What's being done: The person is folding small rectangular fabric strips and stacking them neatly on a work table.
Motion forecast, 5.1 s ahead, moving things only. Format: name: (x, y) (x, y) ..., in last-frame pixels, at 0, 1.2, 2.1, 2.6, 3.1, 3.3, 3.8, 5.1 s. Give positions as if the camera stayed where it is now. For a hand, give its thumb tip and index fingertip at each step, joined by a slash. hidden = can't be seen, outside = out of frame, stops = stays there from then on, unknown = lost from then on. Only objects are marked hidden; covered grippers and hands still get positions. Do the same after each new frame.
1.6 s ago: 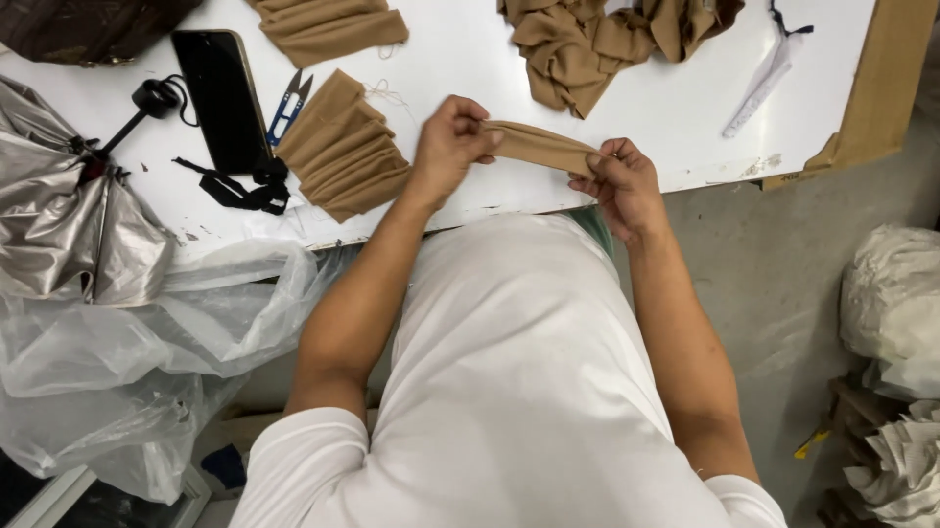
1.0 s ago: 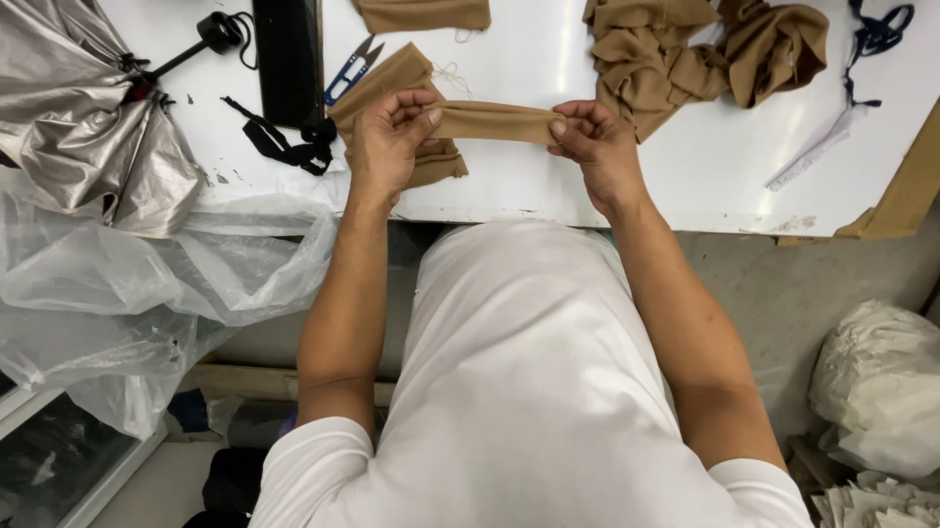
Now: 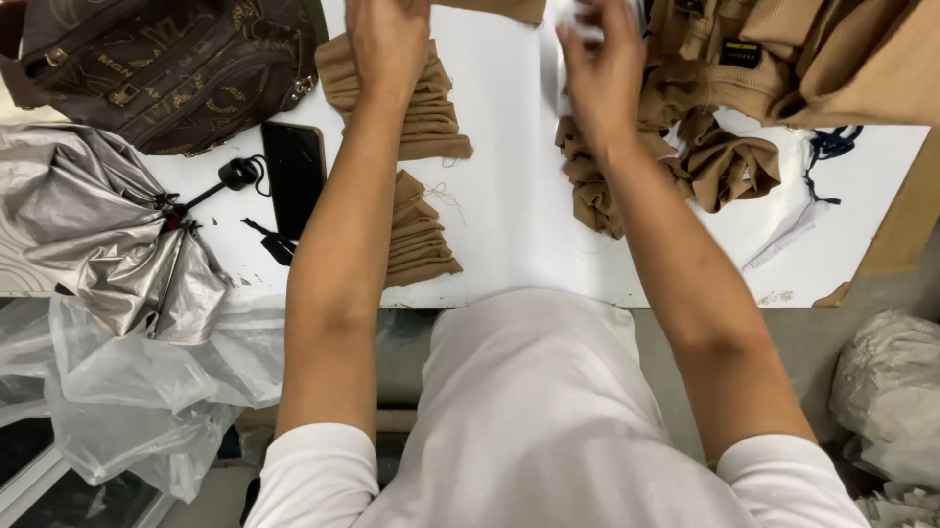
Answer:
tan fabric strip: hidden (635, 251) (594, 354) (600, 279) (588, 285) (581, 284) (568, 311) (508, 167)
right hand: (559, 26)/(571, 16) (685, 317)/(679, 290) (647, 320)/(622, 319) (664, 287)/(636, 267) (630, 299)/(630, 293) (635, 295)/(627, 290) (627, 314)/(630, 322) (569, 165)/(577, 146)

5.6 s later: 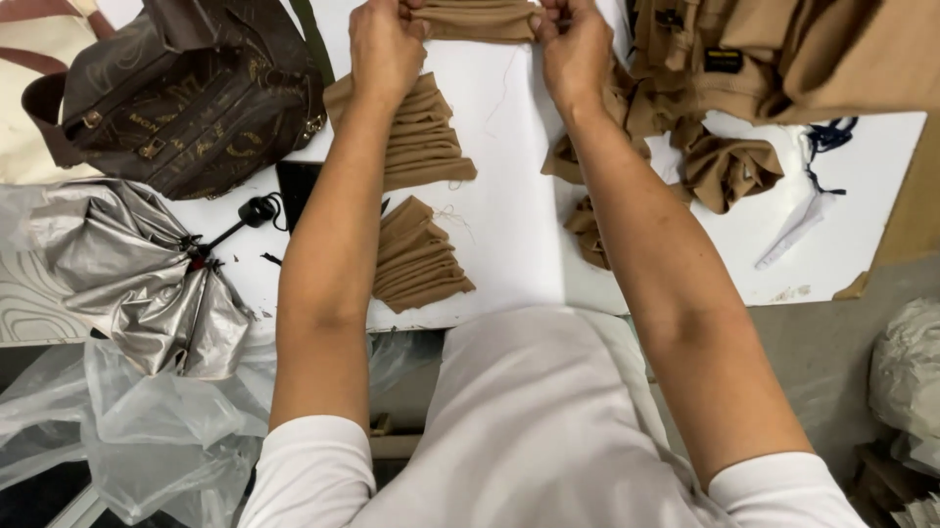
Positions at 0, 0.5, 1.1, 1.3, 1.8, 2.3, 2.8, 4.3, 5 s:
tan fabric strip: (477, 15) (484, 24) (432, 180) (428, 164) (442, 153) stops
tan fabric strip: hidden hidden hidden hidden hidden hidden (638, 205) (595, 288) (616, 315)
left hand: (416, 22)/(420, 10) (419, 9)/(406, 9) (381, 184)/(378, 180) (378, 175)/(374, 171) (365, 182)/(355, 175) (576, 209)/(579, 203) (636, 215)/(630, 219) (571, 288)/(572, 284) (557, 300)/(560, 295)
right hand: (536, 14)/(540, 10) (538, 18)/(551, 30) (479, 176)/(484, 172) (478, 155)/(478, 146) (556, 212)/(555, 204) (627, 279)/(625, 273) (687, 312)/(685, 304) (628, 292)/(650, 237) (695, 289)/(665, 266)

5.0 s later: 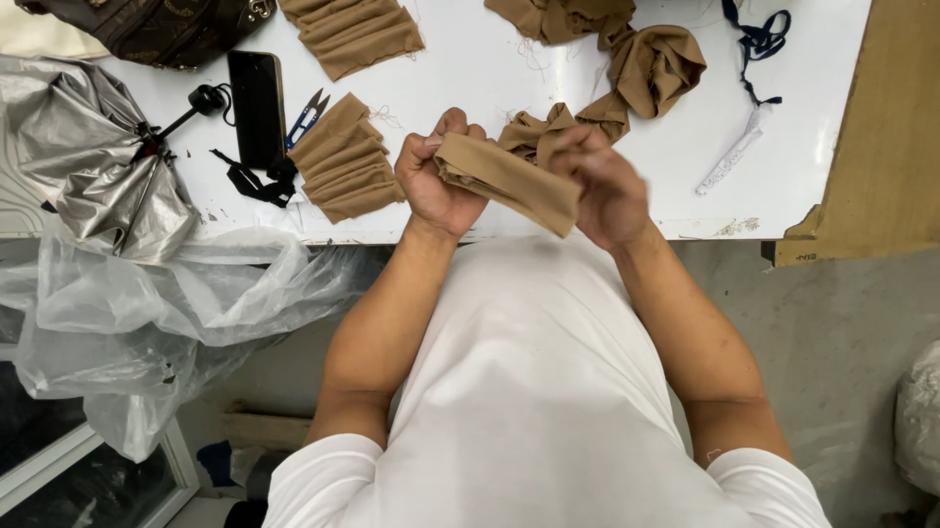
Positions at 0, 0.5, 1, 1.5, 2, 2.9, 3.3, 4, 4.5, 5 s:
tan fabric strip: (507, 182) (538, 188) (505, 203) (423, 144) (381, 68) (399, 116) (406, 89) outside outside outside
left hand: (435, 143)/(444, 146) (466, 188)/(469, 188) (436, 184)/(445, 165) (382, 147)/(374, 126) (339, 84)/(333, 58) (354, 106)/(346, 93) (333, 59)/(333, 49) outside outside outside
right hand: (591, 161)/(566, 142) (621, 175)/(610, 190) (578, 201)/(563, 172) (465, 144)/(467, 125) (435, 61)/(435, 32) (465, 114)/(466, 110) (489, 106)/(486, 101) outside outside outside

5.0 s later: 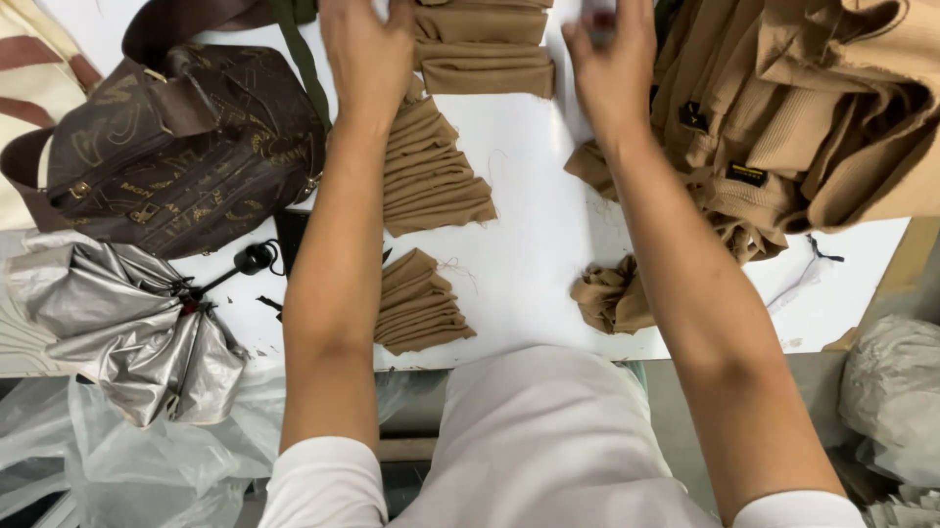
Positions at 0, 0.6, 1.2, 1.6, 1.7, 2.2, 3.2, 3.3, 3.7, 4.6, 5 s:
tan fabric strip: hidden (645, 311) (684, 327) (687, 363) (682, 371) (694, 406) (731, 425) (727, 409) (759, 420) (775, 473) (786, 494)
left hand: (395, 2)/outside (576, 285)/(580, 273) (609, 318)/(627, 294) (668, 353)/(677, 334) (673, 356)/(678, 341) (675, 408)/(682, 397) (688, 384)/(716, 378) (684, 369)/(710, 356) (689, 409)/(705, 378) (722, 473)/(736, 444) (725, 500)/(735, 469)
right hand: (568, 28)/(582, 6) (666, 329)/(698, 319) (700, 334)/(700, 329) (740, 354)/(703, 343) (761, 381)/(696, 342) (736, 476)/(768, 450) (827, 453)/(812, 461) (826, 436)/(801, 449) (836, 425)/(798, 447) (848, 453)/(809, 470) (911, 483)/(870, 505)

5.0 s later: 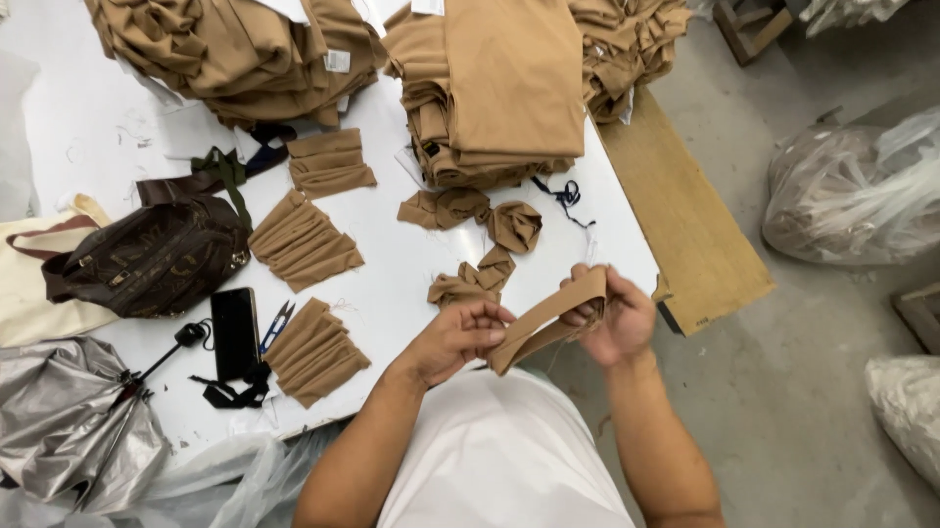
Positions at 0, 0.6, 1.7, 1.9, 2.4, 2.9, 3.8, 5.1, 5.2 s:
tan fabric strip: (546, 317) (501, 317) (442, 309) (411, 309) (341, 298) (337, 289) (329, 269) stops
left hand: (505, 337)/(512, 320) (444, 325)/(450, 301) (386, 303)/(384, 296) (378, 324)/(369, 311) (309, 307)/(301, 300) (304, 299)/(294, 287) (308, 291)/(292, 276) (456, 224)/(453, 217) (456, 221)/(456, 217)
right hand: (608, 268)/(601, 299) (559, 288)/(551, 295) (499, 293)/(484, 280) (436, 294)/(435, 280) (371, 279)/(373, 273) (367, 277)/(361, 264) (451, 277)/(449, 269) (523, 310)/(527, 301) (524, 309)/(527, 301)

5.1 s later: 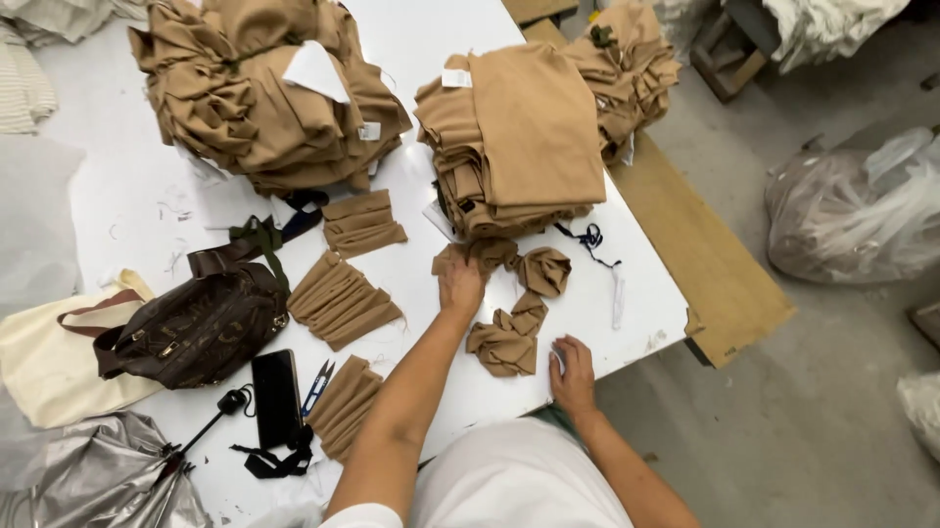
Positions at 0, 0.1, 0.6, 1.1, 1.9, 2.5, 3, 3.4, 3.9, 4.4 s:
tan fabric strip: (457, 261) (459, 258) (492, 275) (541, 345) (553, 373) (561, 354) (577, 358) (599, 348) (625, 346) (600, 331)
left hand: (478, 272)/(474, 265) (478, 270)/(477, 265) (488, 273)/(499, 262) (530, 328)/(546, 292) (555, 361)/(546, 368) (521, 330)/(530, 339) (547, 340)/(547, 344) (555, 340)/(550, 348) (580, 331)/(577, 336) (553, 314)/(549, 325)
right hand: (552, 351)/(556, 342) (554, 351)/(556, 342) (557, 345)/(558, 336) (552, 313)/(541, 319) (557, 336)/(557, 349) (592, 349)/(568, 337) (614, 328)/(581, 338) (642, 349)/(617, 333) (672, 360)/(670, 354) (652, 342)/(645, 344)

